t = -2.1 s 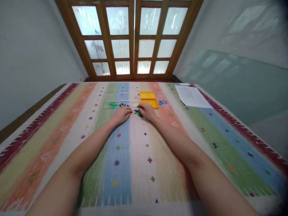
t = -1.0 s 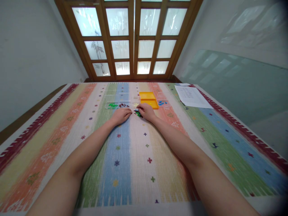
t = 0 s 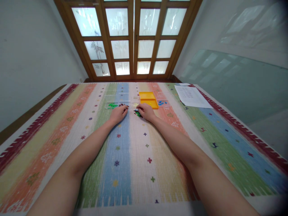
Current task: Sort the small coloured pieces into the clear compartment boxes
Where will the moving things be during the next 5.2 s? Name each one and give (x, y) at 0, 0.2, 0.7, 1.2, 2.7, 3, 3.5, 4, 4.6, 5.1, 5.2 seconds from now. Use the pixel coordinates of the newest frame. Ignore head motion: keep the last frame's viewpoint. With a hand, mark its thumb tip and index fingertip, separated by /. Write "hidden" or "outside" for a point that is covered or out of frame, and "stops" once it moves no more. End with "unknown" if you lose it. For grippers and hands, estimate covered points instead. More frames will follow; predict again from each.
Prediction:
small dark red piece: hidden hidden hidden (134, 113) (131, 113) (131, 114) (124, 105) (120, 105) hidden hidden hidden
left hand: (127, 111)/(128, 110) (125, 109)/(126, 107) (126, 110)/(129, 107) (133, 116)/(136, 115) (131, 115)/(131, 115) (131, 114)/(131, 115) (124, 106)/(124, 107) (121, 106)/(121, 106) (127, 111)/(129, 111) (128, 112)/(130, 113) (128, 112)/(130, 113)
right hand: (139, 109)/(137, 110) (139, 109)/(137, 110) (139, 109)/(137, 109) (139, 109)/(137, 109) (137, 115)/(138, 115) (136, 114)/(136, 115) (144, 103)/(144, 105) stops

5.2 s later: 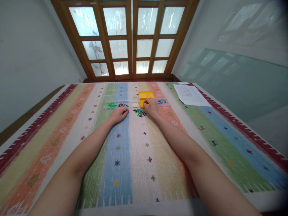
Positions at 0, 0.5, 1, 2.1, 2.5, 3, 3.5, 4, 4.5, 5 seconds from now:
small green piece: hidden hidden hidden hidden (133, 113) (133, 113) (132, 113) (129, 110) (112, 104) hidden
left hand: (127, 112)/(129, 113) (128, 112)/(129, 113) (128, 112)/(129, 113) (128, 112)/(129, 113) (129, 113)/(131, 113) (131, 115)/(133, 114) (132, 116)/(134, 116) (129, 112)/(130, 112) (113, 105)/(114, 103) (134, 116)/(137, 113)
right hand: (145, 103)/(144, 105) (139, 108)/(138, 109) (138, 110)/(136, 110) (136, 112)/(136, 112) (140, 107)/(139, 107) (151, 99)/(150, 101) (146, 102)/(145, 104) (144, 103)/(144, 105) stops

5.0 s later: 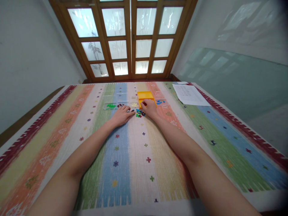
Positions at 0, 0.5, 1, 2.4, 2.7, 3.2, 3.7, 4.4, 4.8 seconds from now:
small dark brown piece: (131, 112) (131, 112) (118, 105) hidden hidden hidden hidden hidden hidden
small blue piece: hidden hidden hidden hidden (135, 111) (144, 100) (160, 96) hidden hidden
left hand: (133, 116)/(136, 113) (131, 116)/(132, 116) (118, 105)/(119, 104) (128, 115)/(131, 114) (129, 115)/(131, 115) (131, 116)/(136, 115) (132, 118)/(136, 117) (130, 115)/(134, 114) (128, 113)/(132, 112)
right hand: (142, 104)/(142, 106) (142, 104)/(142, 106) (139, 106)/(140, 108) (136, 112)/(134, 112) (136, 113)/(135, 113) (145, 102)/(143, 102) (162, 97)/(160, 95) (163, 98)/(160, 97) (162, 98)/(159, 97)

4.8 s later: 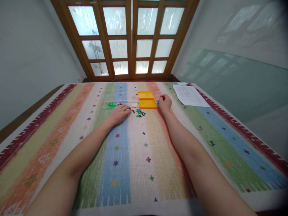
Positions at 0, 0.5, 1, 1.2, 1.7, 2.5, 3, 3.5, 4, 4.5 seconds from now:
small pale yellow piece: hidden hidden hidden hidden hidden hidden hidden hidden (136, 112) (138, 104)
left hand: (128, 113)/(132, 112) (123, 110)/(129, 106) (127, 115)/(136, 112) (127, 114)/(135, 113) (128, 114)/(135, 112) (124, 112)/(131, 108) (121, 109)/(127, 104) (122, 110)/(127, 107) stops
right hand: (162, 98)/(159, 98) (161, 98)/(158, 97) (160, 98)/(157, 98) (160, 98)/(157, 98) (160, 99)/(157, 97) (142, 108)/(140, 109) (138, 114)/(138, 114) (138, 113)/(138, 113) (137, 113)/(137, 114) (140, 106)/(138, 105)

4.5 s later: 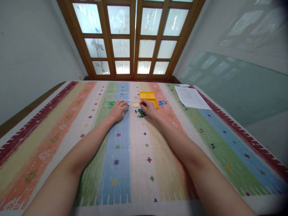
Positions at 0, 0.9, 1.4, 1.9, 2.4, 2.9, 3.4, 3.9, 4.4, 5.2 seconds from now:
right hand: (142, 106)/(140, 105) (142, 104)/(140, 103) (143, 102)/(139, 100) (142, 112)/(140, 113) (141, 114)/(138, 114) (141, 111)/(140, 111) (149, 102)/(147, 102) (142, 113)/(141, 114) (141, 115)/(140, 114) (141, 117)/(139, 116)

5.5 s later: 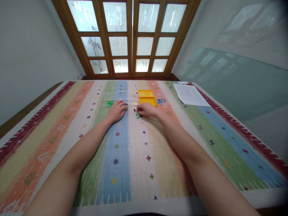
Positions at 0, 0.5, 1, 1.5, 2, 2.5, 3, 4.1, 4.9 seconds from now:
left hand: (125, 109)/(129, 109) (127, 111)/(131, 111) (133, 117)/(138, 113) (132, 115)/(136, 114) (128, 110)/(132, 109) (125, 109)/(129, 104) (133, 115)/(138, 113) (126, 108)/(130, 104) (127, 110)/(130, 108)
right hand: (140, 113)/(139, 113) (147, 102)/(146, 102) (148, 101)/(147, 101) (147, 101)/(146, 101) (146, 102)/(145, 102) (145, 102)/(144, 102) (145, 103)/(143, 103) (143, 105)/(141, 106) (135, 111)/(135, 112)

